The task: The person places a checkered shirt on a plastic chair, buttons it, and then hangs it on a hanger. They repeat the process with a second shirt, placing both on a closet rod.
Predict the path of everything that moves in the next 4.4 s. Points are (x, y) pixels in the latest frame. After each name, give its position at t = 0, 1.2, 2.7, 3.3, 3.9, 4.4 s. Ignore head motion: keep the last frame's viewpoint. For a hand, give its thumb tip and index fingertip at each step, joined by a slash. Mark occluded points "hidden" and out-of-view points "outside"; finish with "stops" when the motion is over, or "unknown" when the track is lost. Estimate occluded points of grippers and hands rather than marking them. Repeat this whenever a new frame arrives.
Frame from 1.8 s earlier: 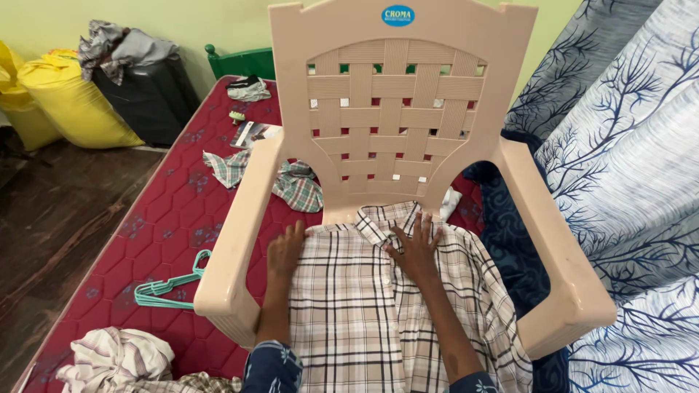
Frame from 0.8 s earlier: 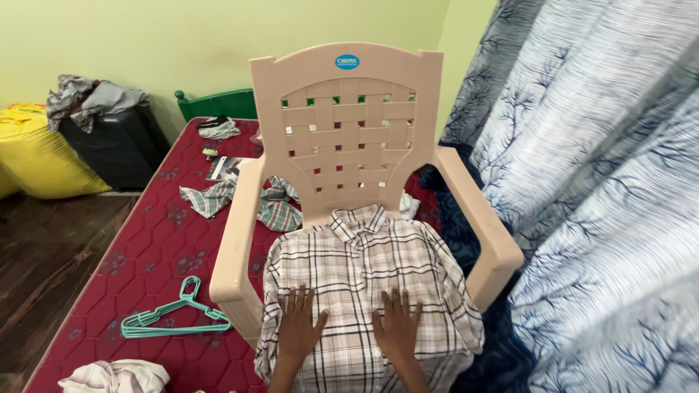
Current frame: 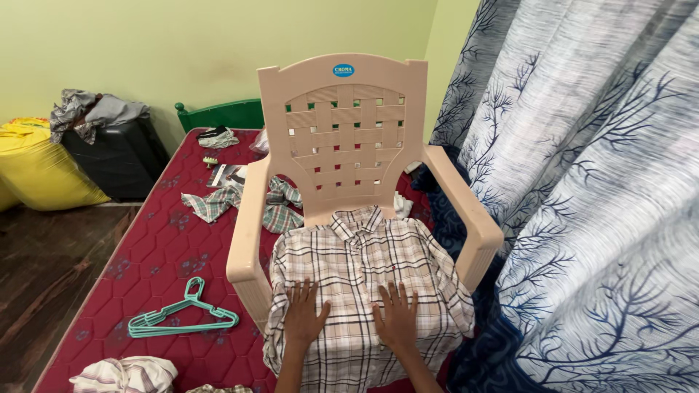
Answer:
teal plastic hanger: (189, 307) (189, 307) (220, 312) (184, 293) (202, 238) (377, 232)
bunch of teal plastic hangers: (186, 316) (186, 316) (186, 316) (161, 327) (186, 307) (186, 307)
left hand: (328, 303)/(314, 283) (194, 275)/(170, 236) (161, 356)/(153, 334) (149, 345)/(147, 332) (231, 272)/(226, 255) (327, 257)/(337, 243)
right hand: (375, 305)/(382, 288) (262, 256)/(254, 217) (235, 332)/(235, 333) (201, 300)/(202, 295) (250, 291)/(254, 283) (340, 272)/(337, 265)

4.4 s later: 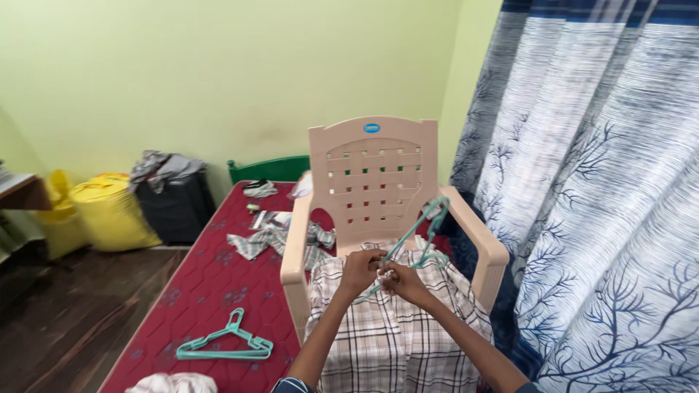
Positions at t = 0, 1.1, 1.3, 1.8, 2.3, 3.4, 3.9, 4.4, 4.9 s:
white and beige checkered shirt: (395, 327) (394, 298) (399, 300) (398, 298) (395, 301) (387, 297) (393, 291) (390, 291) (398, 285)
teal plastic hanger: (417, 246) (353, 240) (354, 251) (381, 255) (388, 252) (388, 251) (392, 244) (386, 245) (390, 241)
left hand: (375, 262)/(384, 251) (352, 264)/(357, 262) (355, 273)/(359, 272) (390, 286)/(393, 280) (387, 289)/(382, 289) (334, 268)/(342, 276) (389, 271)/(388, 272) (383, 280)/(380, 284) (390, 285)/(386, 286)
right hand: (385, 280)/(382, 274) (408, 251)/(411, 248) (419, 254)/(416, 247) (399, 276)/(397, 274) (403, 276)/(404, 275) (403, 274)/(405, 273) (401, 275)/(401, 272) (390, 265)/(392, 256) (387, 210)/(390, 210)

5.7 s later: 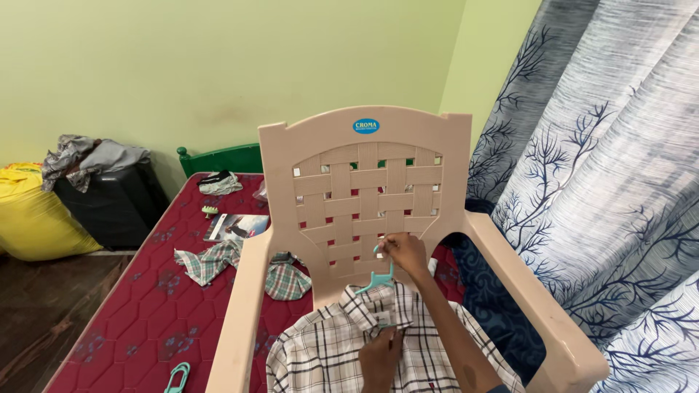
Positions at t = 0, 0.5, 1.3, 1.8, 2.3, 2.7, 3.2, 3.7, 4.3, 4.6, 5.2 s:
white and beige checkered shirt: (402, 351) (397, 346) (403, 342) (394, 334) (394, 355) (393, 353) (387, 354) (385, 366) stops
teal plastic hanger: (380, 282) (362, 284) (369, 277) (376, 258) (377, 277) (369, 278) stops
left hand: (398, 332)/(394, 330) (397, 337)/(393, 336) (402, 312)/(398, 309) (367, 310)/(369, 321) (361, 336)/(359, 334) (362, 326)/(356, 331) (349, 322)/(329, 320) (358, 325)/(336, 316) (364, 332)/(336, 312) (362, 332)/(340, 314) (362, 327)/(343, 314)
right hand: (381, 241)/(382, 246) (355, 246)/(355, 248) (368, 241)/(367, 243) (378, 221)/(377, 221) (382, 253)/(393, 240) (393, 323)/(405, 332) (397, 318)/(402, 317) (377, 329)/(377, 333) (374, 333)/(378, 339) (371, 334)/(375, 338) (368, 332)/(372, 335)

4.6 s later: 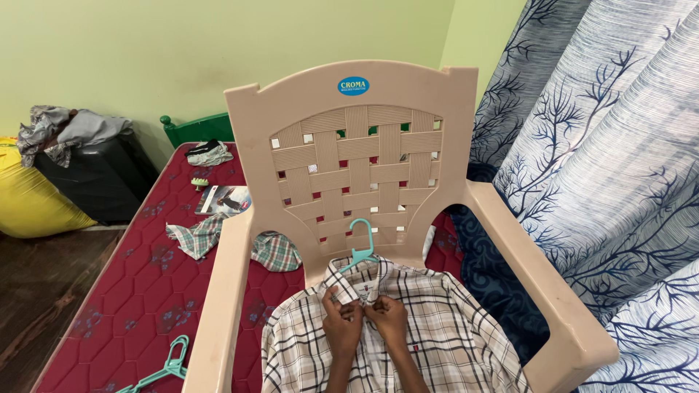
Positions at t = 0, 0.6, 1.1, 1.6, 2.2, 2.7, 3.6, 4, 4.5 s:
white and beige checkered shirt: (378, 341) (376, 341) (373, 340) (374, 339) (375, 340) (376, 341) (386, 358) (389, 360) (383, 371)
left hand: (357, 306)/(333, 288) (356, 301)/(336, 289) (355, 298)/(336, 286) (362, 301)/(334, 279) (357, 301)/(344, 283) (355, 300)/(347, 292) (362, 340)/(362, 342) (369, 340)/(364, 344) (365, 346)/(363, 349)
right hand: (366, 307)/(370, 311) (363, 306)/(367, 308) (364, 303)/(362, 302) (366, 302)/(367, 299) (370, 304)/(365, 302) (367, 302)/(366, 304) (377, 332)/(389, 329) (384, 319)/(393, 324) (385, 321)/(392, 317)

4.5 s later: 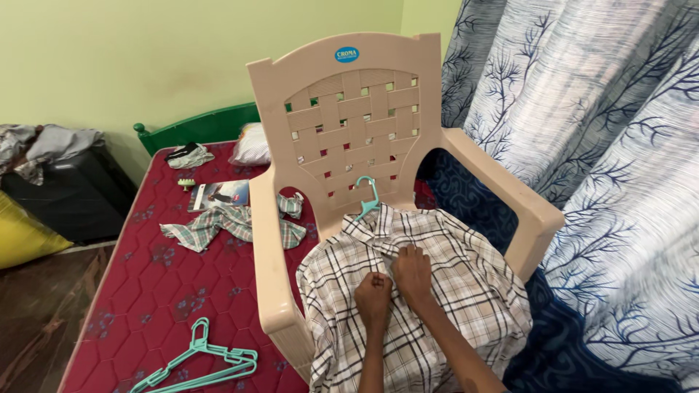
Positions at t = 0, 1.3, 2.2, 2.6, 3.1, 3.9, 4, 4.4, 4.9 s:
left hand: (387, 277)/(385, 281) (389, 279)/(386, 276) (386, 276)/(384, 272) (388, 275)/(387, 273) (385, 275)/(385, 275) (385, 279)/(384, 278) (384, 280)/(384, 277) (383, 282)/(381, 280) (373, 278)/(369, 284)
right hand: (399, 259)/(403, 255) (397, 277)/(393, 278) (392, 282)/(392, 280) (394, 281)/(394, 278) (395, 280)/(393, 278) (396, 277)/(393, 278) (396, 278)/(393, 278) (394, 281)/(391, 283) (392, 279)/(391, 277)

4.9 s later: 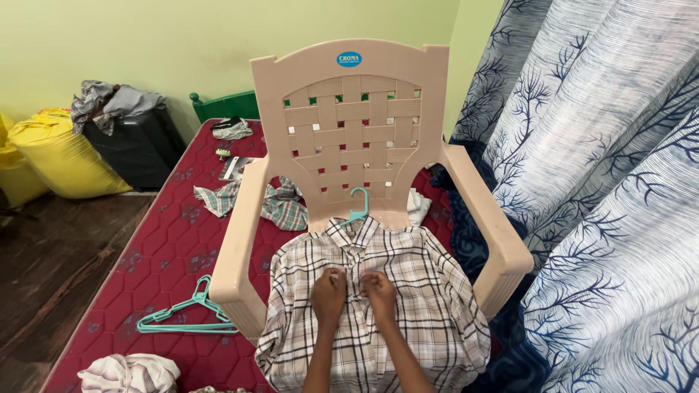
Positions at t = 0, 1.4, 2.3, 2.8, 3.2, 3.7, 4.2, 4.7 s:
left hand: (342, 271)/(339, 276) (339, 292)/(331, 270) (325, 313)/(320, 307) (322, 335)/(320, 307) (327, 328)/(321, 304) (361, 290)/(361, 289) (365, 291)/(364, 288) (369, 291)/(369, 286)
right hand: (362, 277)/(363, 275) (390, 295)/(398, 274) (395, 323)/(399, 311) (404, 339)/(404, 311) (416, 331)/(418, 307) (374, 287)/(379, 289) (383, 284)/(381, 287) (382, 291)/(378, 294)

